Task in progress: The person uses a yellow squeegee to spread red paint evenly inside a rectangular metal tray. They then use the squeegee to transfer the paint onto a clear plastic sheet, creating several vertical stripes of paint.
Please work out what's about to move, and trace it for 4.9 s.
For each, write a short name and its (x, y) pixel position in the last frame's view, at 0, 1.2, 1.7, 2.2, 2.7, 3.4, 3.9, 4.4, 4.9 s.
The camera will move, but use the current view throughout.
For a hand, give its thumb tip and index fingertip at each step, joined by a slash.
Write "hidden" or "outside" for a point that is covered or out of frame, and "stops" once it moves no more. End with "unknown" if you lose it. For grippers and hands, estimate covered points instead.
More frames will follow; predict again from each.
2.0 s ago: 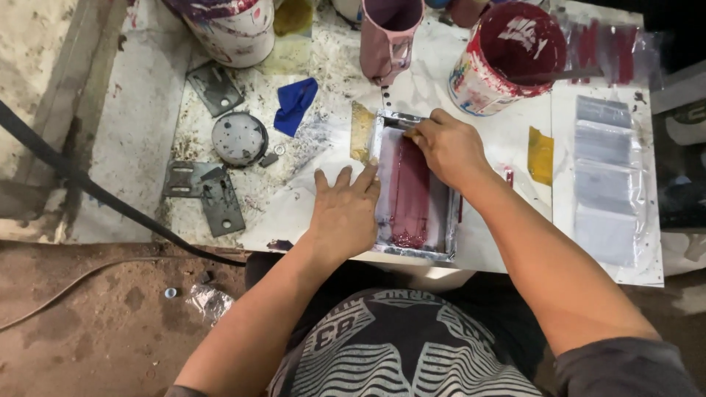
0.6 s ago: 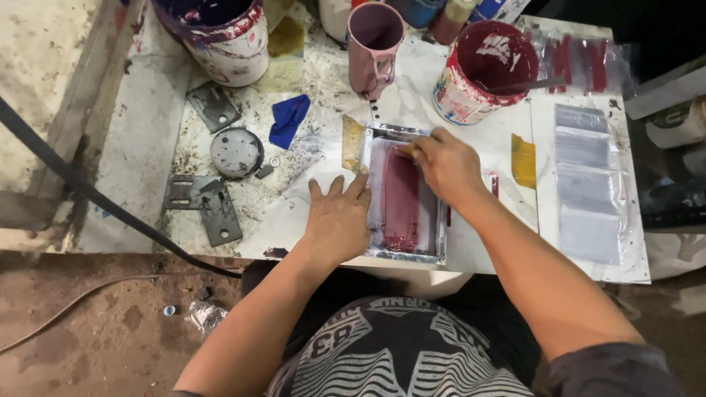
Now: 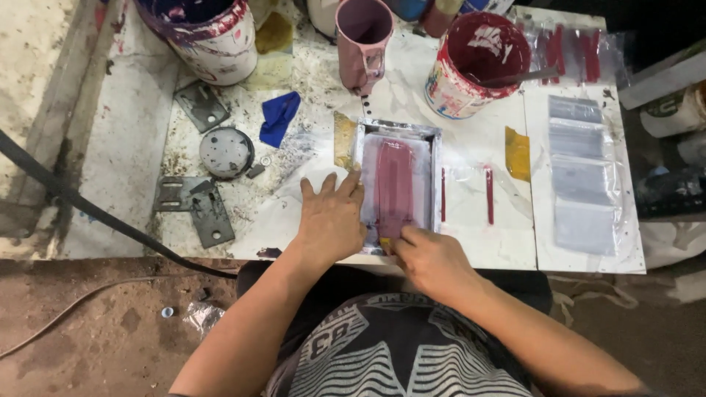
yellow squeegee: (388, 244) (389, 238) (391, 139) (388, 241) (388, 245) stops
left hand: (358, 224)/(360, 188) (360, 226)/(359, 188) (356, 226)/(359, 188) (358, 225)/(360, 187) (360, 223)/(360, 189) (355, 189)/(344, 180) (358, 192)/(344, 187) stops
right hand: (399, 256)/(403, 258) (405, 247)/(406, 247) (393, 143)/(396, 139) (397, 254)/(396, 257) (385, 268)/(394, 244) (528, 228)/(522, 210) (523, 230)/(520, 212) stops

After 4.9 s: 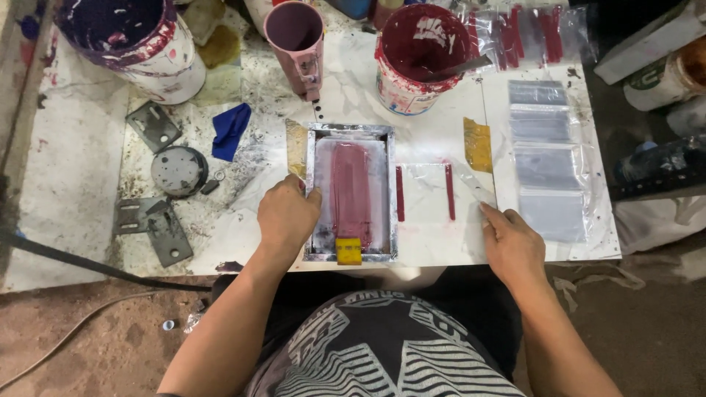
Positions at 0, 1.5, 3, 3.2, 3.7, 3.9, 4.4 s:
yellow squeegee: (349, 250) (271, 253) (216, 238) stops
rectangular metal screen frame: (351, 194) (273, 186) (219, 177) (220, 175) stops
left hand: (313, 195)/(303, 195) (230, 204)/(218, 208) (162, 181)/(165, 186) (162, 180)/(166, 188) (196, 163)/(180, 159) (280, 184)/(275, 186) (315, 179)/(312, 176)
right hand: (487, 223)/(482, 208) (486, 222)/(483, 210) (486, 224)/(483, 206) (487, 224)/(483, 206) (489, 226)/(485, 207) (496, 214)/(499, 195) (491, 191)/(493, 179)

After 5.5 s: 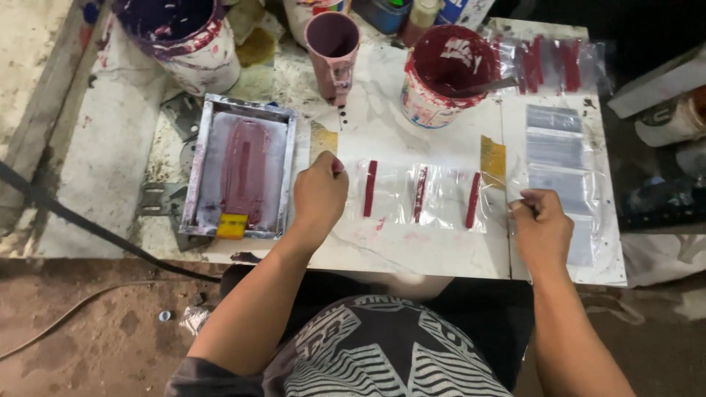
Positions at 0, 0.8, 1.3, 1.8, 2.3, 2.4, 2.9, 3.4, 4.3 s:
clear plastic sheet with red stripes: (420, 195) (508, 184) (547, 163) (575, 125) (579, 56) (572, 46) (547, 49) (560, 47) (568, 43)
left hand: (340, 177)/(338, 178) (419, 170)/(425, 171) (465, 152)/(483, 149) (516, 125)/(522, 140) (531, 35)/(526, 42) (527, 34)/(519, 35) (503, 46)/(504, 23) (506, 36)/(505, 24) (545, 0)/(533, 19)
right hand: (520, 205)/(523, 199) (608, 189)/(614, 188) (641, 174)/(643, 164) (653, 141)/(652, 133) (649, 75)/(648, 69) (646, 70)/(645, 62) (616, 59)/(615, 49) (628, 79)/(638, 56) (609, 75)/(600, 75)

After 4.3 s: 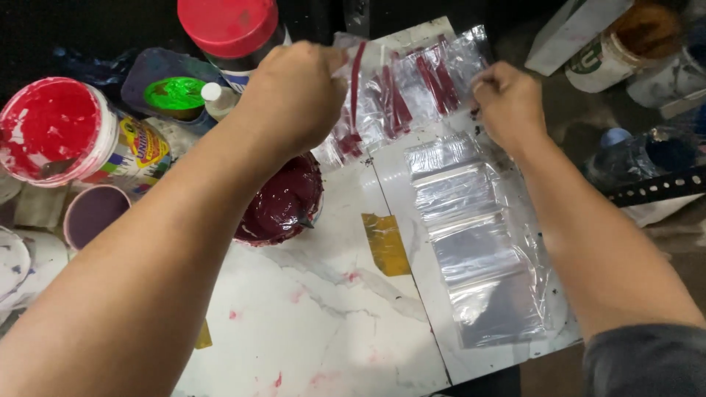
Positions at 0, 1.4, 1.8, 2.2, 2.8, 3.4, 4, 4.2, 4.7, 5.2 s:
clear plastic sheet with red stripes: (395, 95) (504, 32) (434, 65) (420, 86) (414, 84) (402, 101) stops
left hand: (326, 76)/(331, 95) (349, 7)/(373, 9) (340, 68)/(342, 77) (331, 118)/(319, 130) (314, 119)/(329, 94) (309, 91)/(326, 85) (360, 250)/(355, 243) (348, 326)/(368, 311) (313, 318)/(323, 348) (385, 333)/(398, 315)
right hand: (482, 86)/(471, 88) (507, 95)/(518, 72) (520, 52)/(531, 43) (504, 70)/(513, 62) (500, 69)/(505, 55) (527, 50)/(535, 45) (539, 214)/(536, 203) (525, 278)/(525, 263) (531, 320)/(539, 304) (533, 304)/(559, 288)

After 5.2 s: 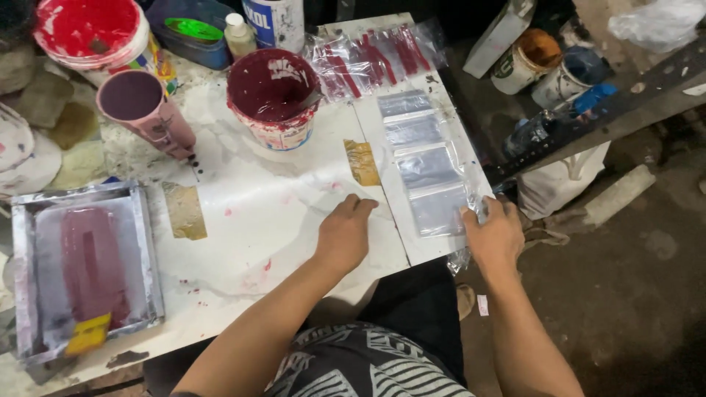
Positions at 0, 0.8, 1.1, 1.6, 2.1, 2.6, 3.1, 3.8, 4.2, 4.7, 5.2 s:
blank clear plastic sheet: (434, 176) (436, 178) (441, 185) (438, 191) (378, 203) (324, 223) (310, 236) (309, 235) (304, 232) (303, 233) (309, 233)
left hand: (361, 220)/(371, 209) (411, 201)/(415, 188) (416, 189)/(403, 185) (412, 145)/(406, 150) (309, 166)/(296, 166) (217, 247)/(213, 243) (210, 273)/(208, 271) (211, 271)/(198, 259) (210, 267)/(198, 258) (207, 264)/(195, 259) (259, 272)/(234, 246)
right hand: (468, 210)/(486, 201) (486, 203)/(490, 207) (490, 174)/(492, 160) (482, 220)/(477, 212) (447, 234)/(452, 223) (404, 206)/(411, 185) (381, 203)/(386, 176) (374, 200)/(377, 173) (370, 198)/(375, 170) (373, 194)/(378, 171) (354, 232)/(353, 211)

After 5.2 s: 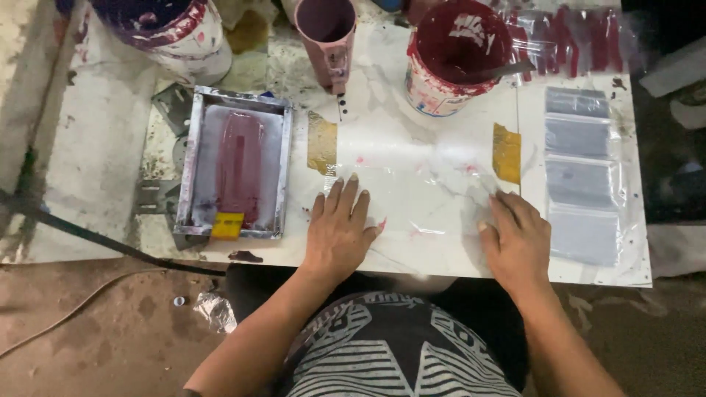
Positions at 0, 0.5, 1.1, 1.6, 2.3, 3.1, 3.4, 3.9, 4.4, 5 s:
left hand: (380, 225)/(367, 192) (377, 230)/(358, 193) (373, 230)/(355, 192) (351, 214)/(353, 190) (348, 211)/(353, 190) (368, 233)/(365, 206) (366, 235)/(362, 206) (369, 238)/(365, 208) (370, 238)/(364, 207) (368, 237)/(363, 201)
right hand: (484, 220)/(490, 199) (472, 231)/(487, 208) (483, 227)/(496, 207) (482, 227)/(497, 207) (486, 226)/(501, 205) (477, 246)/(488, 228) (484, 247)/(494, 227) (488, 245)/(499, 228) (490, 243)/(500, 229) (496, 237)/(507, 220)

